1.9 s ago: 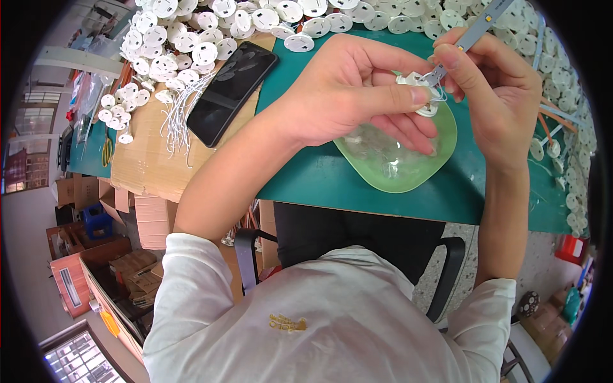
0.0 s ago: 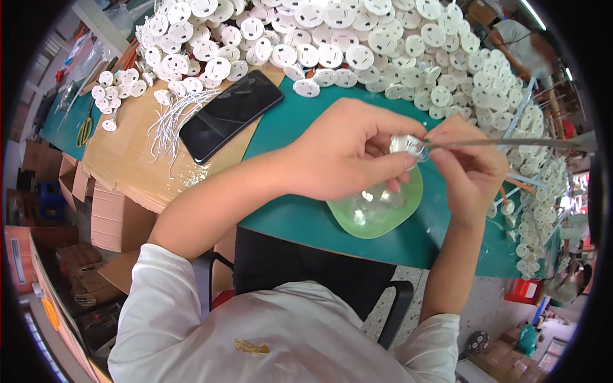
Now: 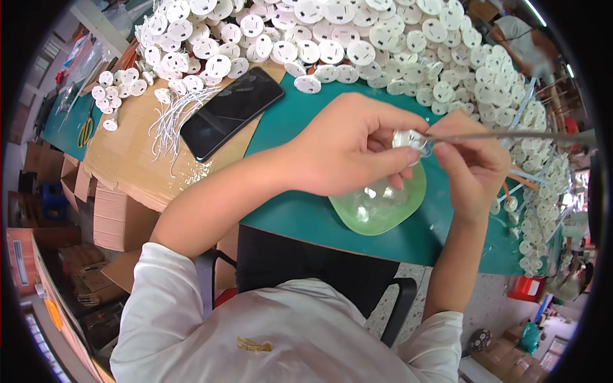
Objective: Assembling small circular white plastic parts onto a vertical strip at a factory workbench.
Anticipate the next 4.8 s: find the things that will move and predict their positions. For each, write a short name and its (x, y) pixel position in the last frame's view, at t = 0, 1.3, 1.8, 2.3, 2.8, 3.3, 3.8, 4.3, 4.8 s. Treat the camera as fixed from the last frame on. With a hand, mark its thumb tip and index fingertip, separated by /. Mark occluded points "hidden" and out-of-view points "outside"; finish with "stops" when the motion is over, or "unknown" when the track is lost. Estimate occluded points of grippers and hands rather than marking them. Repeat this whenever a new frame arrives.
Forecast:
LED strip with round white base: (471, 137) (419, 52) (423, 61) (386, 54) (401, 73) (450, 93) (452, 113) stops
left hand: (413, 158)/(427, 139) (400, 119)/(412, 98) (393, 109)/(412, 107) (360, 104)/(403, 115) (364, 115)/(406, 136) (394, 119)/(406, 128) (407, 153)/(416, 131) (411, 157)/(416, 144) (414, 159)/(418, 147)
right hand: (433, 147)/(439, 137) (403, 129)/(419, 115) (400, 132)/(420, 121) (383, 158)/(415, 125) (369, 160)/(385, 134) (399, 142)/(414, 119) (421, 124)/(423, 119) (446, 117)/(441, 104) (444, 118)/(442, 104)

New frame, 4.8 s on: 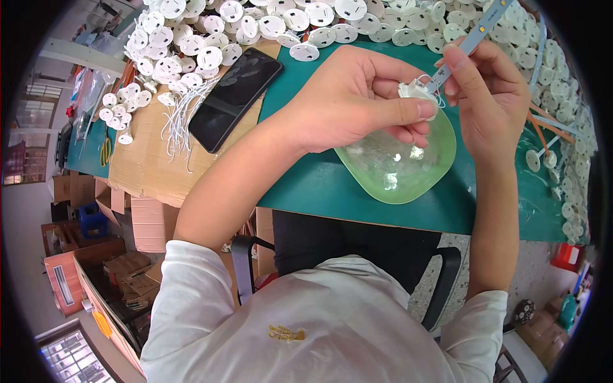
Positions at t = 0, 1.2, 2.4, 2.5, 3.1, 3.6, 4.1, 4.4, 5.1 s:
left hand: (432, 109)/(436, 96) (411, 113)/(412, 91) (426, 103)/(435, 93) (425, 104)/(434, 94) (422, 102)/(432, 84) (424, 103)/(435, 79) (438, 122)/(446, 90) (439, 124)/(451, 93) (422, 117)/(431, 82)
right hand: (457, 57)/(451, 42) (437, 69)/(434, 59) (456, 60)/(445, 45) (453, 61)/(443, 45) (451, 56)/(442, 48) (457, 54)/(447, 37) (471, 62)/(462, 45) (476, 62)/(459, 50) (437, 70)/(432, 65)

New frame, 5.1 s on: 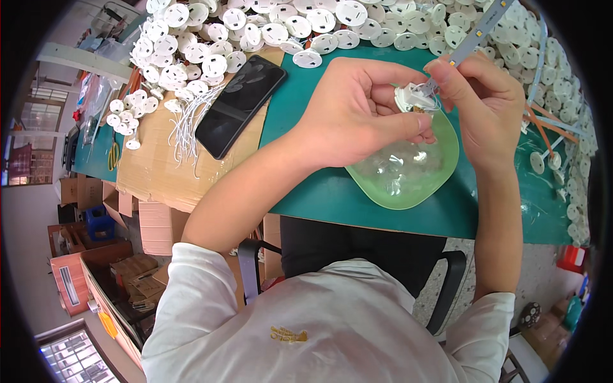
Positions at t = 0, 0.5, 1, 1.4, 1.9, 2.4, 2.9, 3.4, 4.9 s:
LED strip with round white base: (460, 54) (463, 48) (427, 28) outside outside (281, 36) (297, 44) (299, 51) (281, 53)
left hand: (421, 122)/(430, 87) (428, 120)/(433, 87) (386, 69)/(417, 45) (383, 61)/(403, 27) (374, 61)/(395, 10) (402, 90)/(393, 23) (398, 97)/(388, 29) (402, 102)/(390, 30) (402, 98)/(394, 42)
right hand: (435, 74)/(430, 69) (430, 74)/(427, 68) (443, 53)/(430, 59) (400, 167)/(395, 157) (418, 106)/(416, 101) (432, 76)/(429, 61) (442, 74)/(431, 34) (420, 98)/(420, 84) (421, 90)/(421, 76)

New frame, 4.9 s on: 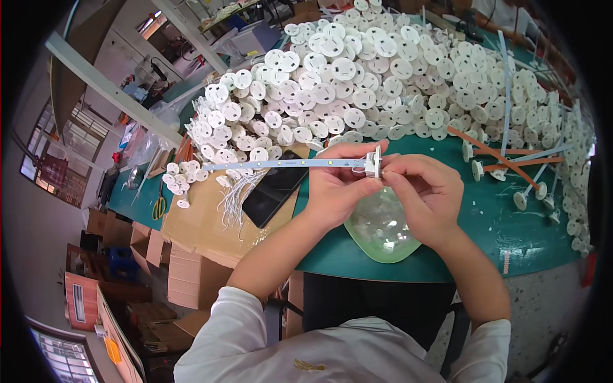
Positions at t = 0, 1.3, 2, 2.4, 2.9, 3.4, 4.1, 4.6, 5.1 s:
LED strip with round white base: (302, 163) (138, 178) hidden hidden hidden hidden hidden hidden hidden
LED strip with round white base: (498, 156) (498, 156) (498, 156) (546, 137) (432, 100) (352, 87) (365, 94) (311, 94) (326, 108)
left hand: (376, 185)/(370, 147) (175, 157)/(167, 163) (355, 140)/(348, 153) (354, 154)/(349, 156) (397, 222)/(418, 193) (382, 176)/(396, 155) (388, 189)/(397, 169) (357, 141)/(357, 127) (374, 154)/(367, 132)
right hand: (388, 178)/(386, 169) (380, 200)/(383, 196) (461, 173)/(466, 165) (542, 154)/(541, 150) (438, 114)/(427, 106) (400, 180)/(401, 163) (406, 186)/(401, 182) (392, 201)/(386, 185) (390, 220)/(383, 215)

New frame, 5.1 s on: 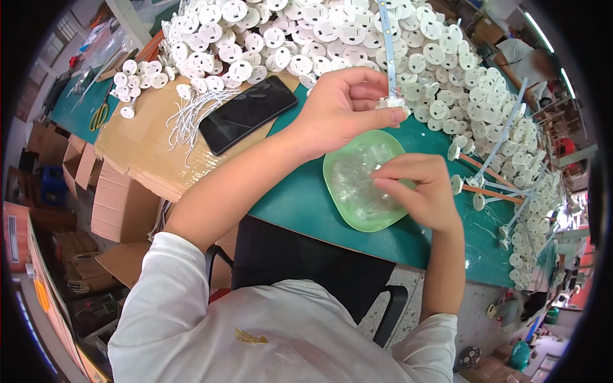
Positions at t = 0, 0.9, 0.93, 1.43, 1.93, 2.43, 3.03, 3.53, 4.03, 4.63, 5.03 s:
LED strip with round white base: (389, 48) (387, 59) (383, 58) (394, 104) (406, 115) (417, 122) (422, 125) (397, 102) (320, 47) (89, 80) hidden
left hand: (394, 116)/(392, 92) (395, 128)/(396, 97) (396, 131)/(396, 96) (387, 167)/(398, 112) (381, 164)/(390, 103) (387, 174)/(395, 112) (388, 181)/(397, 122) (385, 179)/(394, 118) (395, 148)/(400, 102) (110, 77)/(108, 77) (187, 5)/outside
right hand: (379, 188)/(374, 181) (404, 153)/(403, 138) (406, 150)/(406, 137) (410, 164)/(418, 158) (403, 167)/(413, 162) (401, 166)/(412, 161) (406, 169)/(415, 166) (399, 172)/(409, 166) (404, 154)/(414, 145) (387, 150)/(388, 140) (384, 156)/(384, 149)

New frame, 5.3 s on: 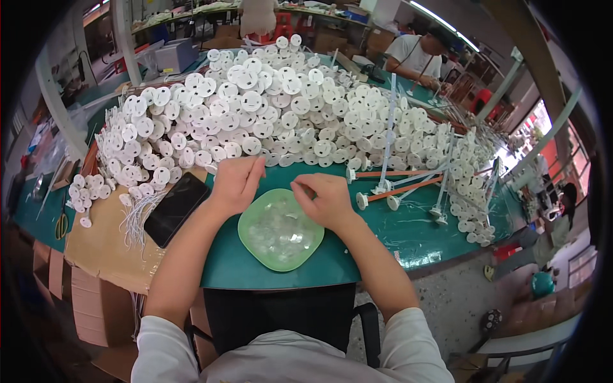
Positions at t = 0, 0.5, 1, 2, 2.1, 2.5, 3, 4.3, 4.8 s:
LED strip with round white base: (390, 129) (387, 128) (407, 118) (265, 121) (262, 123) (276, 129) (256, 128) (276, 123) (249, 153)
left hand: (259, 160)/(255, 176) (263, 177)/(250, 189) (276, 190)/(270, 195) (281, 209)/(292, 190) (280, 207)/(291, 189) (281, 201)/(280, 176) (279, 202)/(294, 173) (281, 208)/(269, 153) (280, 205)/(288, 170)
right hand: (299, 188)/(300, 183) (390, 154)/(394, 158) (385, 152)/(387, 158) (298, 205)/(303, 190) (291, 207)/(293, 196) (299, 194)/(302, 183) (292, 206)/(293, 187) (301, 204)/(300, 197) (302, 201)/(301, 192)

